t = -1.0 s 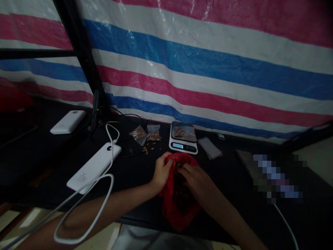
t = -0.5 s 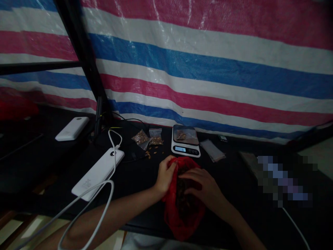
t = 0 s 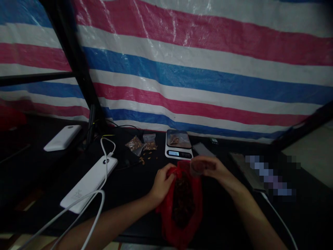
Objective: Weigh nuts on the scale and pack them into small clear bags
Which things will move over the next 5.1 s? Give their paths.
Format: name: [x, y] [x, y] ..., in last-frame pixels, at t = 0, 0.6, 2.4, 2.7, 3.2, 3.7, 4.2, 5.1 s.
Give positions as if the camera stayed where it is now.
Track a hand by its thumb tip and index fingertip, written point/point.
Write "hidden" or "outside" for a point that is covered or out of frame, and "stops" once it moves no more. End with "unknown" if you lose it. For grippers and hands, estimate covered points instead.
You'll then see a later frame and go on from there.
small clear plastic cup: [199, 167] [205, 143] [190, 132] [203, 142] [204, 165] stops
left hand: [175, 173]/[179, 172] [179, 149]/[181, 144] [184, 141]/[185, 133] [183, 142]/[184, 135] [186, 143]/[186, 133] [179, 134]/[176, 123] [158, 139]/[161, 138] [157, 140]/[161, 143]
right hand: [202, 172]/[192, 160] [206, 143]/[204, 138] [188, 134]/[183, 124] [201, 142]/[201, 137] [208, 167]/[210, 165] [216, 156]/[215, 151] [198, 128]/[197, 132] [186, 138]/[186, 139]

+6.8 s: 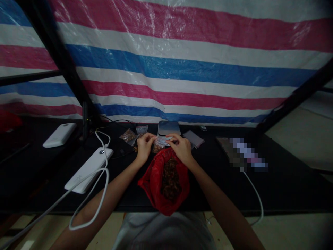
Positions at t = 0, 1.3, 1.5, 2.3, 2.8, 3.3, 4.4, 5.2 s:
small clear zip bag: [162, 142] [163, 145] [163, 145] [165, 145] [164, 144] [165, 145] [125, 131] [123, 136]
small clear zip bag: hidden hidden hidden hidden hidden hidden [190, 137] [175, 134]
left hand: [156, 137]/[156, 138] [159, 140]/[161, 142] [159, 140]/[161, 143] [164, 142]/[165, 143] [162, 141]/[163, 142] [164, 142]/[164, 144] [119, 124]/[119, 126] [166, 152]/[163, 146]
right hand: [167, 141]/[166, 137] [167, 144]/[165, 144] [168, 144]/[165, 144] [167, 143]/[167, 143] [168, 141]/[167, 141] [168, 142]/[167, 143] [194, 135]/[192, 132] [182, 134]/[181, 127]

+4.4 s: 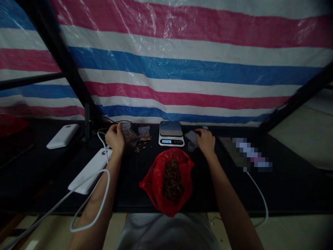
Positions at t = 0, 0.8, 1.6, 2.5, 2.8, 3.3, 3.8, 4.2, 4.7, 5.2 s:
small clear zip bag: [192, 137] [177, 134] [157, 135] [159, 137] [157, 138] [160, 139] [162, 140] [157, 139] [164, 140] [156, 139]
left hand: [121, 124]/[120, 126] [168, 152]/[165, 146] [163, 143]/[164, 143] [160, 142]/[159, 146] [158, 140]/[158, 144] [161, 141]/[160, 145] [161, 142]/[161, 144] [166, 146]/[166, 144] [166, 146]/[165, 142] [168, 152]/[175, 143]
right hand: [196, 135]/[194, 132] [184, 134]/[183, 127] [167, 142]/[163, 138] [175, 139]/[172, 134] [228, 141]/[227, 138] [232, 149]/[232, 147] [221, 144]/[219, 141] [167, 143]/[163, 139] [170, 144]/[167, 142] [171, 145]/[169, 143]

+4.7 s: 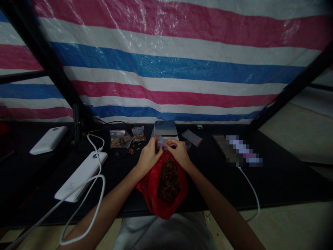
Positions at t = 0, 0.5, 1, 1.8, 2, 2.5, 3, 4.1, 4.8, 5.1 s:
small clear plastic cup: [187, 145] [187, 145] [187, 145] [187, 145] [187, 145] [187, 145] [187, 145] hidden [169, 182] [170, 170]
small clear zip bag: [159, 140] [150, 139] [165, 146] [165, 145] [163, 146] [164, 149] [156, 145] [137, 247] [142, 204] [137, 186]
left hand: [160, 147]/[160, 143] [163, 152]/[169, 143] [169, 154]/[168, 138] [169, 153]/[168, 135] [167, 151]/[167, 136] [170, 156]/[168, 138] [164, 151]/[163, 140] outside/[157, 238] [144, 203]/[157, 183] [140, 180]/[151, 166]
right hand: [165, 144]/[162, 142] [166, 145]/[163, 143] [167, 144]/[168, 142] [166, 143]/[165, 144] [165, 143]/[165, 144] [165, 143]/[165, 144] [189, 148]/[191, 137] [169, 166]/[163, 167] [165, 195]/[163, 185] [167, 181]/[163, 168]

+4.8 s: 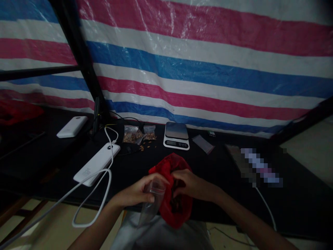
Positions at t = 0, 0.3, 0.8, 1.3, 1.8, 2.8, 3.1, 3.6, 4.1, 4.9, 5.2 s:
small clear plastic cup: [178, 185] [180, 173] [190, 143] [196, 136] [194, 137] [193, 139] [195, 139] [195, 139] [195, 139] [193, 125] [190, 123]
small clear zip bag: [151, 201] [148, 183] [160, 132] [174, 127] [176, 129] [176, 129] [176, 129] [179, 130] [180, 130] [181, 126] [180, 125]
left hand: [154, 201]/[166, 183] [152, 177]/[161, 165] [171, 130]/[173, 123] [171, 122]/[169, 115] [161, 130]/[164, 129] [166, 134]/[168, 134] [172, 127]/[170, 119] [182, 131]/[180, 125] [185, 136]/[184, 125] [189, 131]/[187, 118] [190, 129]/[188, 117]
right hand: [172, 197]/[171, 187] [175, 183]/[171, 170] [190, 148]/[188, 140] [193, 139]/[194, 132] [191, 140]/[192, 135] [190, 141]/[191, 136] [193, 141]/[194, 136] [192, 141]/[193, 136] [192, 142]/[192, 137] [192, 129]/[192, 122] [193, 127]/[189, 121]

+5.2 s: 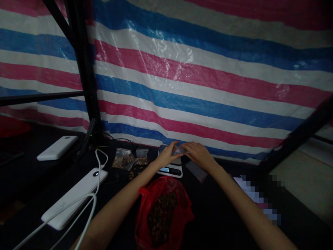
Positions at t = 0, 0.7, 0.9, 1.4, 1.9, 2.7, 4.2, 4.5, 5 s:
small clear plastic cup: [183, 149] [194, 161] [201, 166] [172, 196] [192, 180] hidden hidden [192, 180] [191, 179]
small clear zip bag: [173, 151] [174, 154] [173, 153] [169, 155] [171, 155] [165, 134] [164, 136] [166, 139] [173, 152]
left hand: [183, 155]/[180, 143] [178, 158]/[179, 150] [177, 156]/[177, 146] [142, 205]/[137, 218] [175, 161]/[173, 148] [164, 129]/[157, 124] [170, 134]/[161, 127] [172, 138]/[166, 129] [180, 152]/[179, 144]
right hand: [185, 152]/[181, 146] [194, 165]/[193, 157] [200, 172]/[199, 162] [173, 202]/[168, 194] [192, 183]/[193, 176] [182, 177]/[179, 170] [191, 178]/[182, 170] [197, 176]/[199, 170] [189, 180]/[190, 174]

